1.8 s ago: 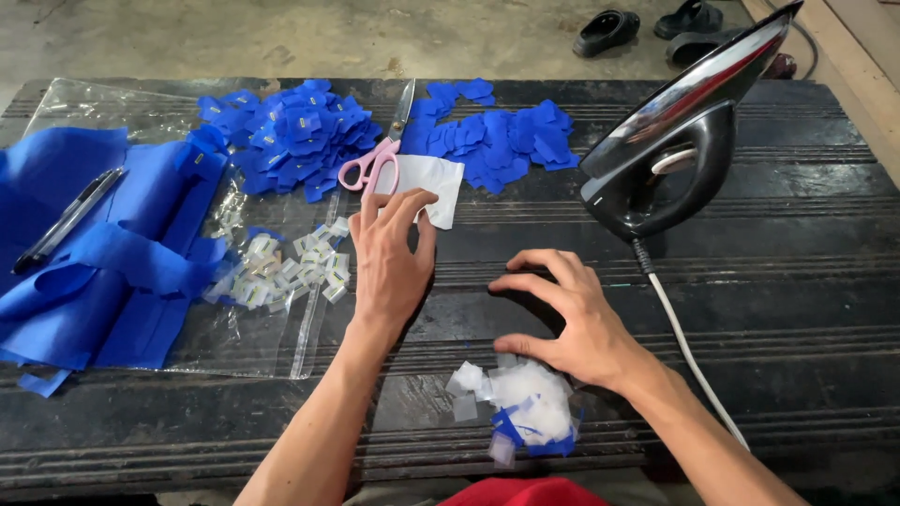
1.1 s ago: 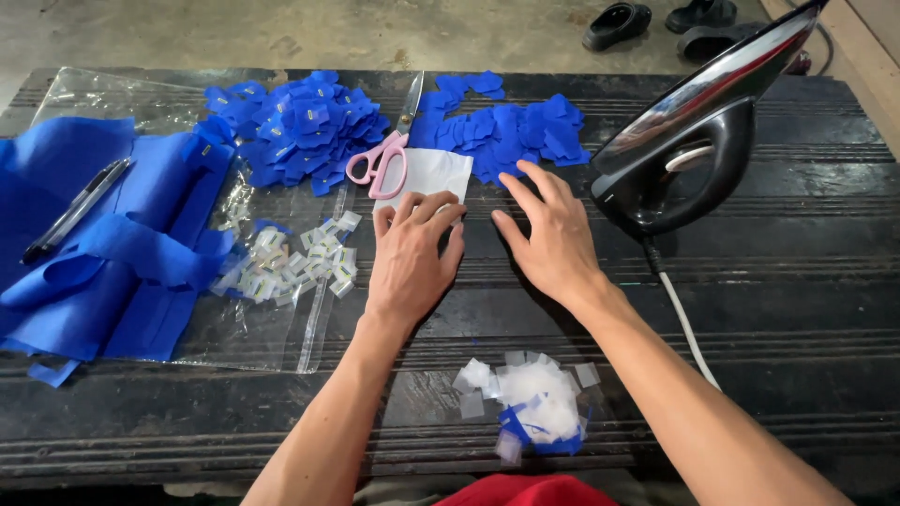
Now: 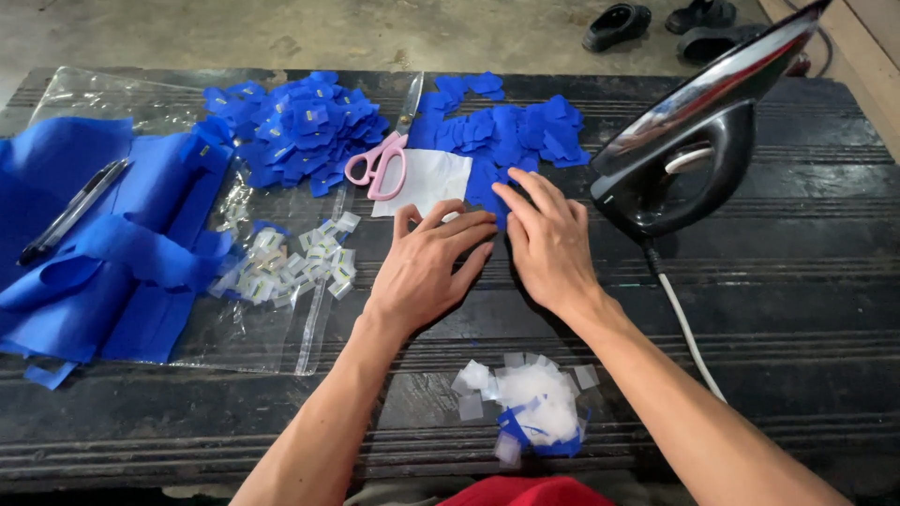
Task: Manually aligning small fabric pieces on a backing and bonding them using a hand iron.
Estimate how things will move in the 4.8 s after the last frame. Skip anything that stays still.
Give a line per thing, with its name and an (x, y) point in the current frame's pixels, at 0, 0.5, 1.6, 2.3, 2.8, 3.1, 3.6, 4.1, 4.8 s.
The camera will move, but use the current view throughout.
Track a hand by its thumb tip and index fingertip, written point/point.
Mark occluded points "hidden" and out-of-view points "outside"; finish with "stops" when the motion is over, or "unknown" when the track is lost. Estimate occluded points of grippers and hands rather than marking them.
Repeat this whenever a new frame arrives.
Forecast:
small blue fabric piece: (498, 216) (490, 239) stops
small translucent label film: hidden hidden hidden hidden hidden (425, 211) (499, 247) stops
left hand: (490, 244)/(494, 231) (487, 253)/(488, 260) (472, 246)/(479, 251) (361, 228)/(341, 220) (344, 211)/(334, 212) (440, 222)/(432, 199) (493, 247)/(503, 227) (495, 237)/(500, 234) (494, 240)/(499, 237)
right hand: (512, 219)/(495, 189) (501, 249)/(498, 243) (500, 255)/(494, 234) (505, 252)/(501, 222) (503, 251)/(499, 223) (504, 246)/(501, 222) (504, 250)/(509, 246) (513, 249)/(519, 244) (499, 251)/(503, 240)

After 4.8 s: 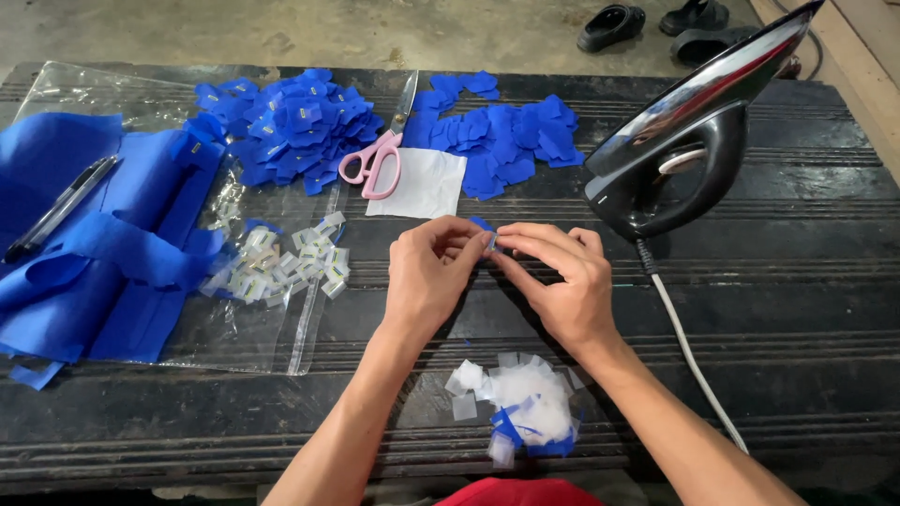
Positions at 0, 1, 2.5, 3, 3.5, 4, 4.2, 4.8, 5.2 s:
left hand: (486, 239)/(490, 237) (470, 261)/(472, 231) (474, 258)/(469, 225) stops
right hand: (490, 250)/(495, 240) (484, 247)/(482, 235) (486, 247)/(483, 225) (488, 247)/(485, 227) (488, 247)/(487, 227) (486, 248)/(485, 229) (486, 248)/(487, 229) stops

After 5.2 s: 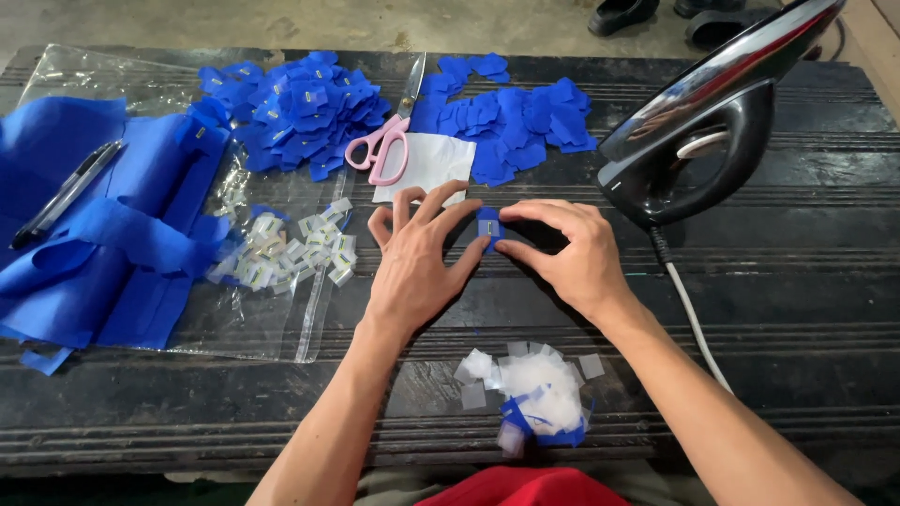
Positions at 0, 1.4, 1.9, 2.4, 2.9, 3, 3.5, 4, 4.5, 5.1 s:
black and chrome clothes iron: (707, 122) (707, 122) (707, 122) (707, 122) (707, 122) (707, 122) (704, 116) (621, 141) (616, 238) (600, 234)
white square pressing cloth: (426, 164) (488, 225) (494, 237) stops
left hand: (484, 240)/(478, 207) (441, 214)/(437, 198) (454, 228)/(445, 214) (482, 232)/(471, 200) (490, 251)/(470, 214) (493, 251)/(473, 216) stops
right hand: (500, 242)/(502, 212) (533, 201)/(514, 205) (544, 224)/(541, 208) (526, 252)/(533, 225) (602, 215)/(644, 201) (668, 193)/(710, 206) (715, 156)/(715, 163) (637, 126)/(655, 128) (589, 201)/(635, 205) (572, 223)/(619, 183)

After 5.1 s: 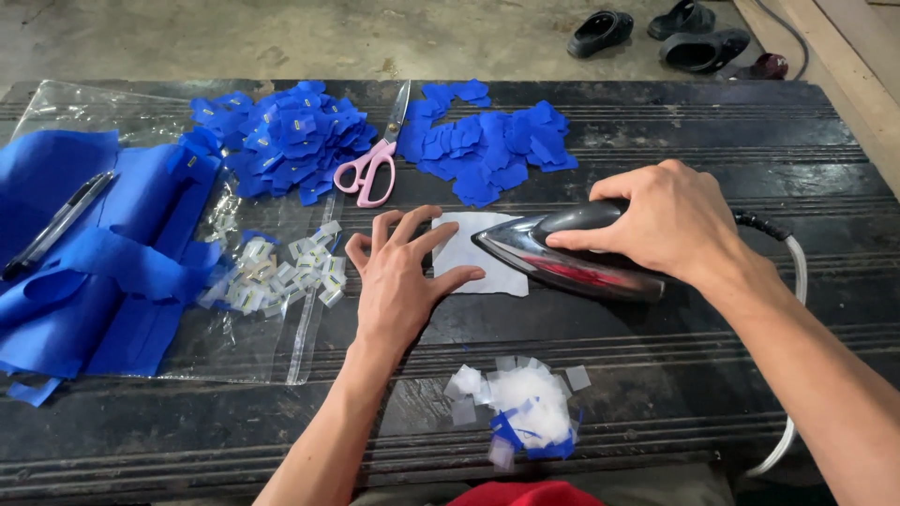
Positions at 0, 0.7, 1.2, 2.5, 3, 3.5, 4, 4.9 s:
black and chrome clothes iron: (579, 250) (580, 252) (575, 255) (578, 260) (618, 160) (671, 136) stops
left hand: (483, 274)/(458, 235) (482, 273)/(457, 234) (483, 274)/(458, 234) (481, 276)/(457, 235) (482, 275)/(456, 239) (483, 273)/(457, 238) (483, 272)/(457, 235) (499, 309)/(468, 244)
right hand: (552, 240)/(595, 201) (558, 240)/(601, 206) (553, 242)/(595, 208) (555, 250)/(595, 212) (638, 148)/(663, 163) (683, 152)/(690, 164) (676, 155)/(682, 171) (541, 221)/(536, 212)

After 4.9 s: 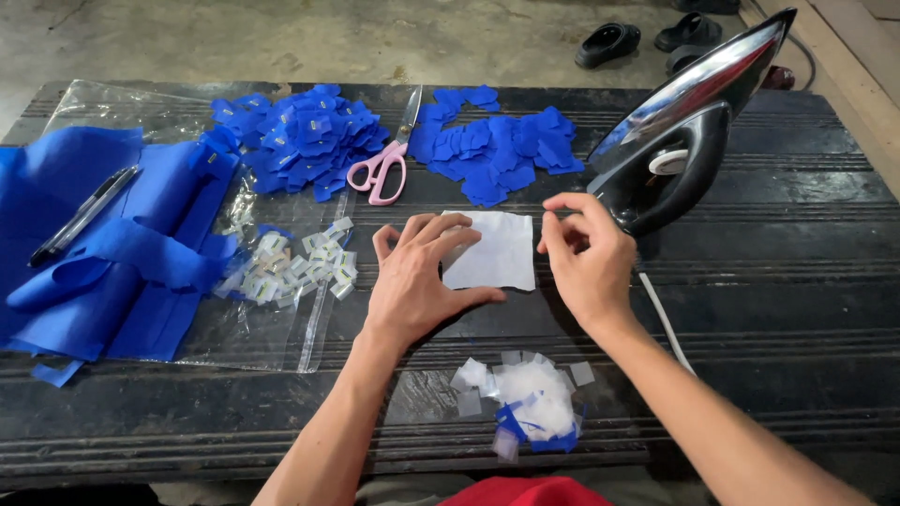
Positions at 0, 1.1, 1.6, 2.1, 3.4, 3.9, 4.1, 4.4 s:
white square pressing cloth: (488, 250) (481, 223) (449, 227) (441, 206) (435, 191) stops
left hand: (506, 302)/(478, 239) (468, 231)/(460, 239) (460, 222)/(436, 229) (464, 223)/(440, 219) (486, 261)/(481, 235) stops
right hand: (549, 217)/(545, 208) (511, 254)/(502, 254) (512, 254)/(504, 255) (514, 253)/(505, 256) (494, 251)/(500, 235) stops

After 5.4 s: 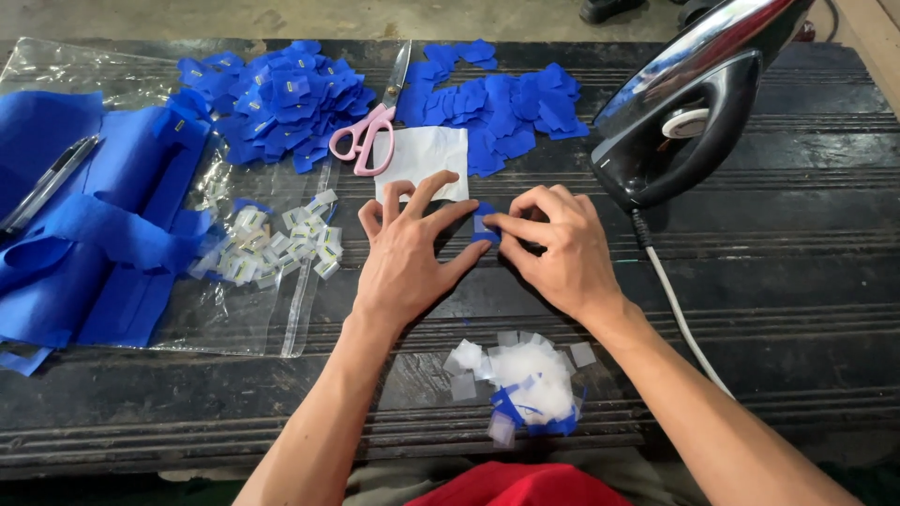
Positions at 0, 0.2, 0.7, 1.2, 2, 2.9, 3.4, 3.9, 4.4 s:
small translucent label film: (482, 224) (482, 224) (482, 224) (482, 224) (482, 224) (481, 225) (481, 226) (483, 226) (515, 243)
right hand: (501, 231)/(491, 228) (508, 224)/(497, 219) (514, 213)/(501, 212) (500, 219)/(497, 210) (494, 225)/(496, 216) (491, 224)/(491, 217) (493, 227)/(491, 215) (496, 224)/(490, 217) (520, 234)/(527, 237)

